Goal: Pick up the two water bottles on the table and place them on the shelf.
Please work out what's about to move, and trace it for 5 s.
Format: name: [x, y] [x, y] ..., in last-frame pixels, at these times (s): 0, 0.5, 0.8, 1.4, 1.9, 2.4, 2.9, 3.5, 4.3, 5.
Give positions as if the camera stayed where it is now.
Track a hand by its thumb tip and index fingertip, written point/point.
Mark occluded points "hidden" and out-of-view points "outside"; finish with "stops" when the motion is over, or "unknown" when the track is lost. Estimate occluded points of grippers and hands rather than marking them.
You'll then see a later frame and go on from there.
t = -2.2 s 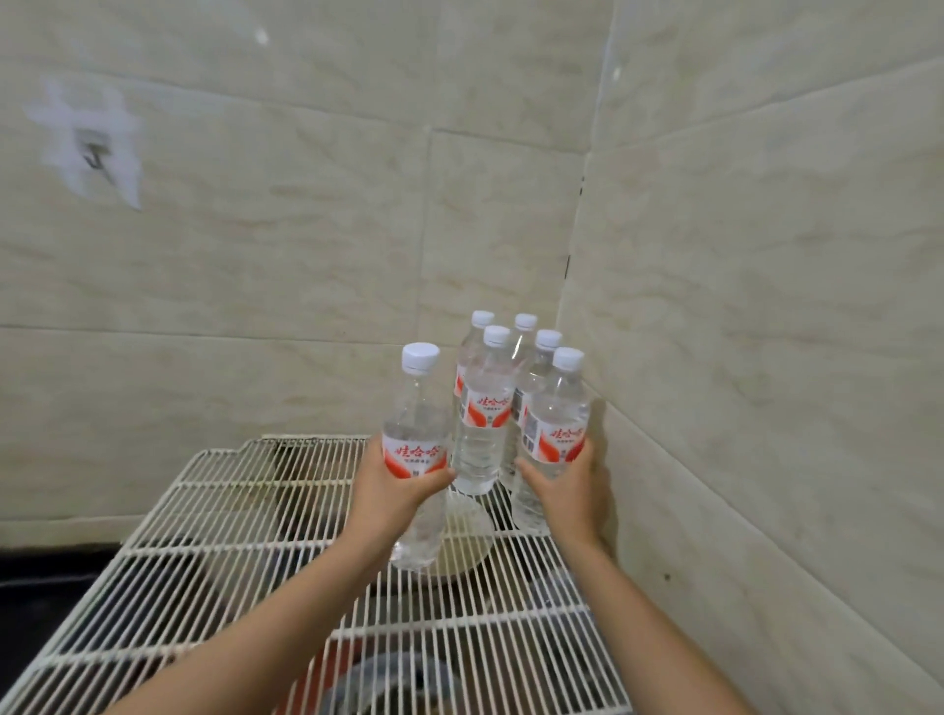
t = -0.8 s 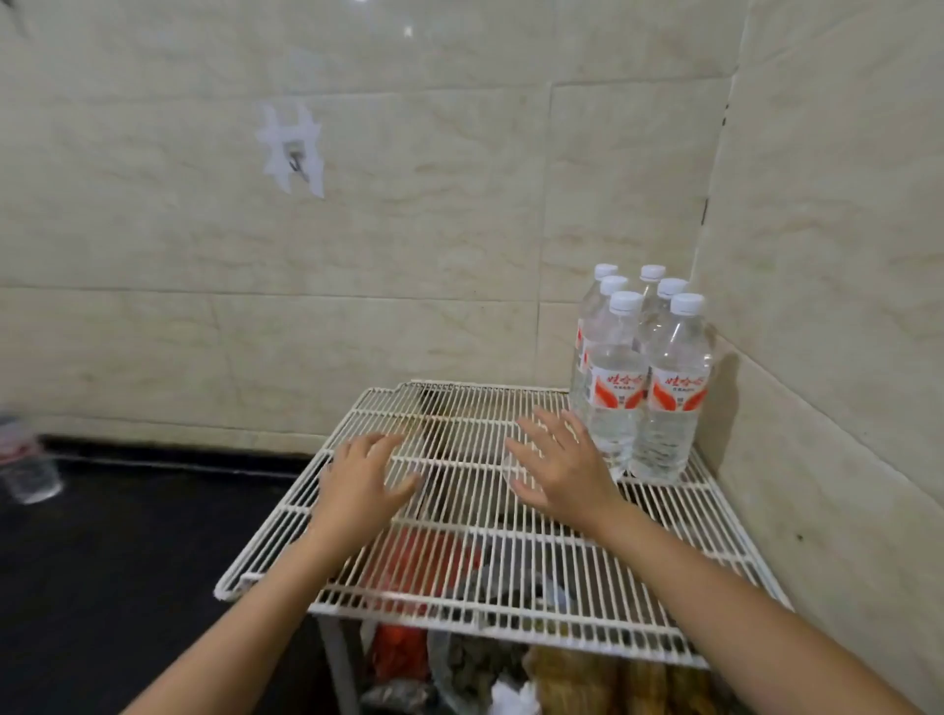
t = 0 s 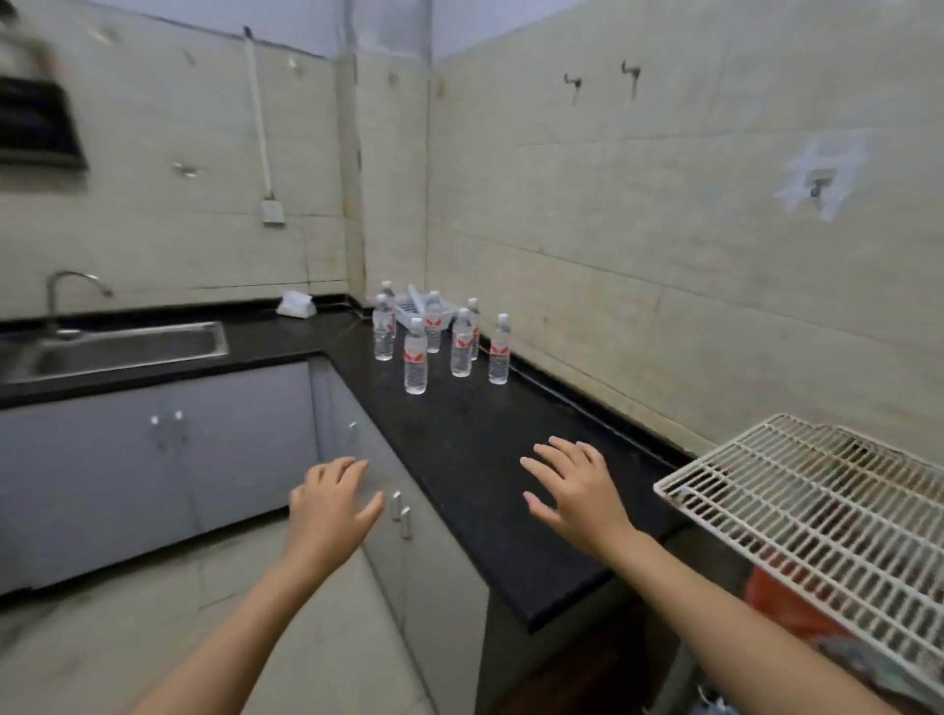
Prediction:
clear water bottle with red label: [388, 301] [388, 301] [388, 301] [388, 301] [388, 301] [388, 301] [388, 301] [388, 301] [383, 304] [362, 311]
left hand: [384, 489]/[362, 466] [11, 676]/[0, 682] [35, 644]/[27, 650] [82, 477]/[73, 483] [129, 364]/[131, 368] [227, 336]/[242, 334] [293, 326]/[292, 319] [343, 325]/[343, 320] [386, 316]/[388, 308] [362, 328]/[368, 315]
right hand: [529, 492]/[524, 467] [230, 630]/[237, 581] [205, 622]/[207, 567] [173, 471]/[167, 440] [220, 387]/[225, 368] [298, 360]/[314, 355] [347, 335]/[364, 330] [364, 333]/[387, 330] [381, 333]/[395, 326] [362, 335]/[379, 329]

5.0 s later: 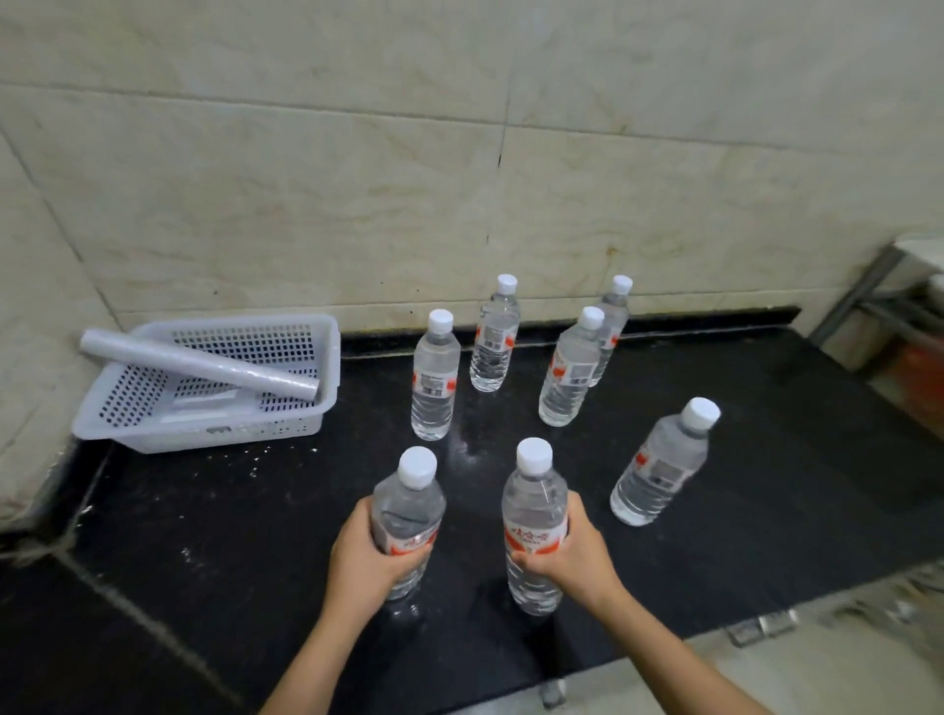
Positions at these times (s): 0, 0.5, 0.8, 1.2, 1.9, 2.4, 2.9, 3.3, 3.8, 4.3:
clear water bottle with red label: [535, 528] outside outside outside outside outside outside outside outside outside
clear water bottle with red label: [406, 523] [764, 648] outside outside outside outside outside outside outside outside
left hand: [432, 554]/[403, 511] [782, 698]/[763, 632] outside outside outside outside outside outside outside outside
right hand: [511, 562]/[537, 503] outside outside outside outside outside outside outside outside outside

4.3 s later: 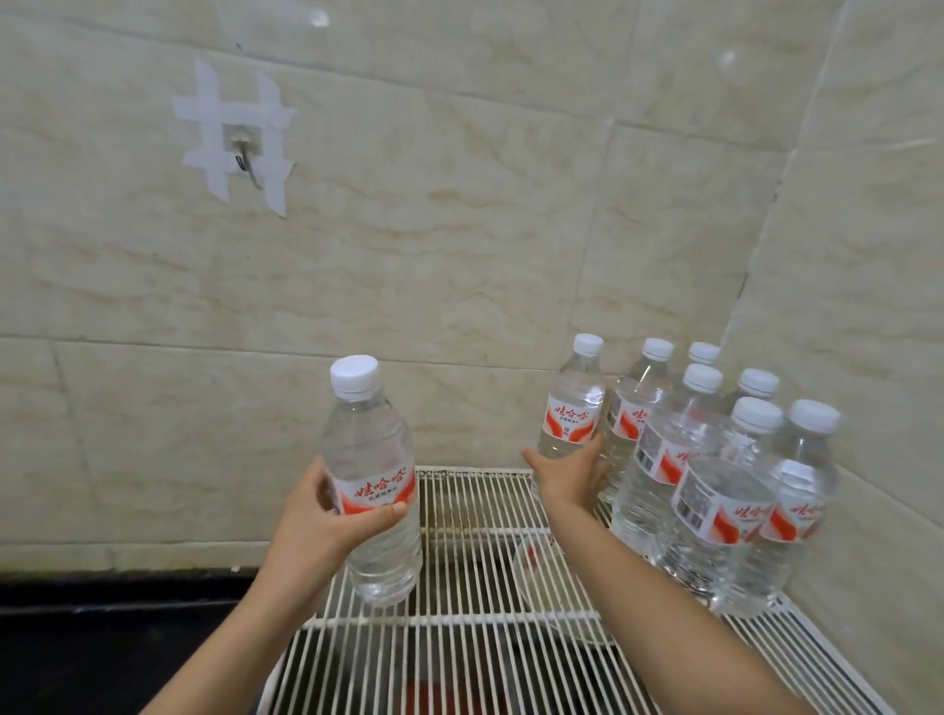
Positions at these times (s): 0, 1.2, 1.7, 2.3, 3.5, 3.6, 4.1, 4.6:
clear water bottle with red label: [372, 482] [531, 415] [522, 412] stops
left hand: [406, 519]/[385, 462] [550, 436]/[526, 402] [462, 482]/[429, 449] [58, 695]/[36, 648] unknown
right hand: [524, 449]/[598, 433] [571, 539]/[598, 507] [533, 572]/[540, 524] [418, 611]/[407, 564] unknown

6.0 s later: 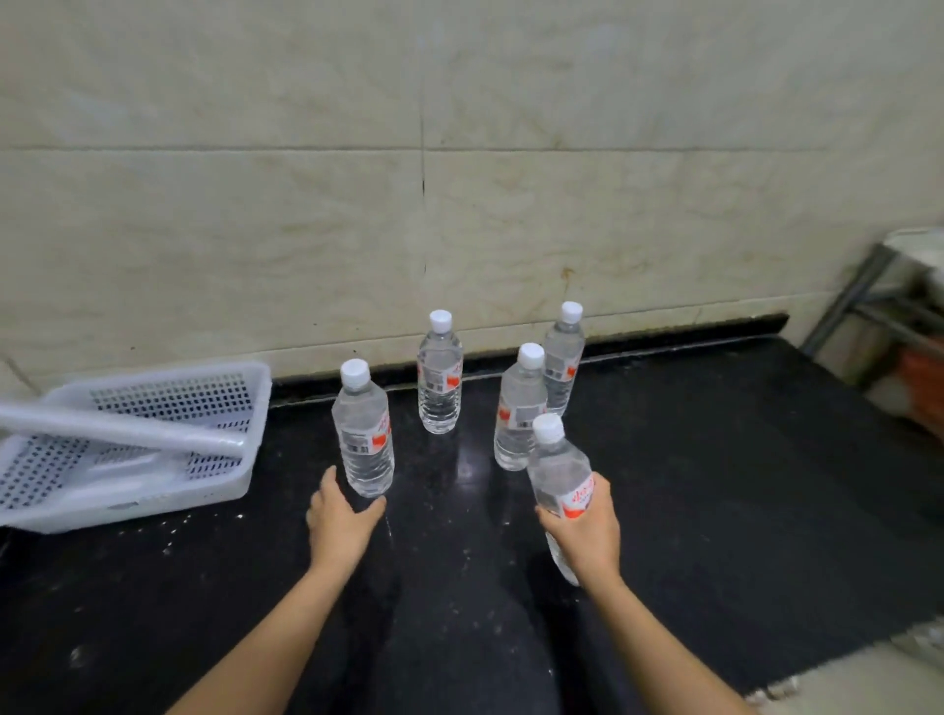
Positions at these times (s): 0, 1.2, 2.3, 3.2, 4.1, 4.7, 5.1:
clear water bottle with red label: [563, 494] [700, 634] outside outside outside outside outside
clear water bottle with red label: [363, 429] [465, 558] outside outside outside outside outside
left hand: [386, 500]/[333, 469] [496, 584]/[464, 550] outside outside outside outside outside
right hand: [536, 511]/[570, 483] [658, 628]/[713, 598] outside outside outside outside outside

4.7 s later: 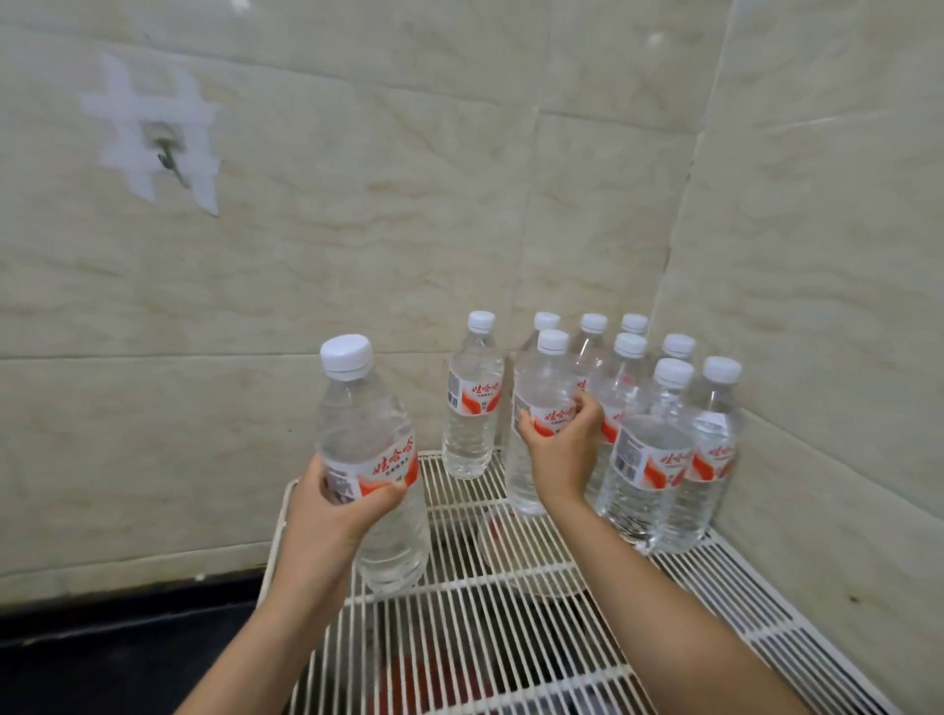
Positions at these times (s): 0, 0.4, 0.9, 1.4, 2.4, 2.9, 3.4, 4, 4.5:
clear water bottle with red label: [543, 422] [552, 423] [564, 426] [564, 426] [564, 426] hidden hidden hidden hidden
clear water bottle with red label: [373, 466] [442, 464] [503, 439] [504, 433] stops
left hand: [407, 486]/[383, 437] [473, 481]/[450, 440] [528, 454]/[510, 416] [530, 462]/[497, 415] outside unknown
right hand: [520, 414]/[574, 388] [516, 453]/[574, 427] [536, 485]/[574, 446] [537, 515]/[532, 517] [435, 621]/[420, 586] unknown

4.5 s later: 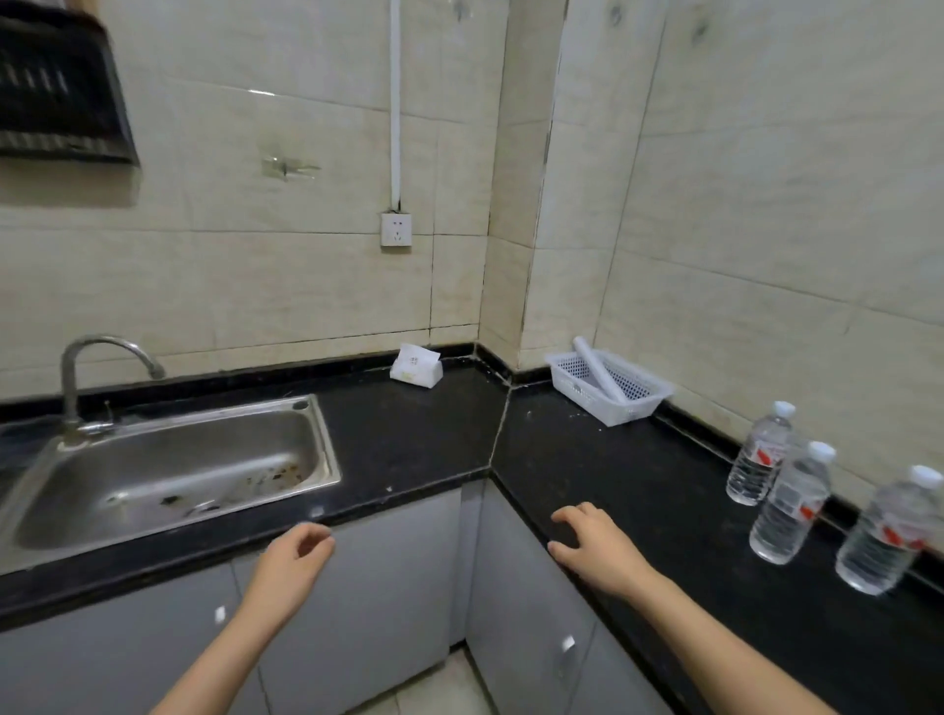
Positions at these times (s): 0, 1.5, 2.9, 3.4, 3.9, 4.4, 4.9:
clear water bottle with red label: [792, 503] [792, 503] [732, 499] [902, 700] hidden hidden hidden
clear water bottle with red label: [888, 531] [888, 531] [800, 645] outside hidden hidden hidden
left hand: [331, 547]/[335, 545] [779, 536]/[753, 491] [726, 510]/[762, 500] [867, 706]/outside unknown
right hand: [546, 541]/[549, 512] [861, 554]/[931, 565] [773, 624]/[836, 654] outside unknown

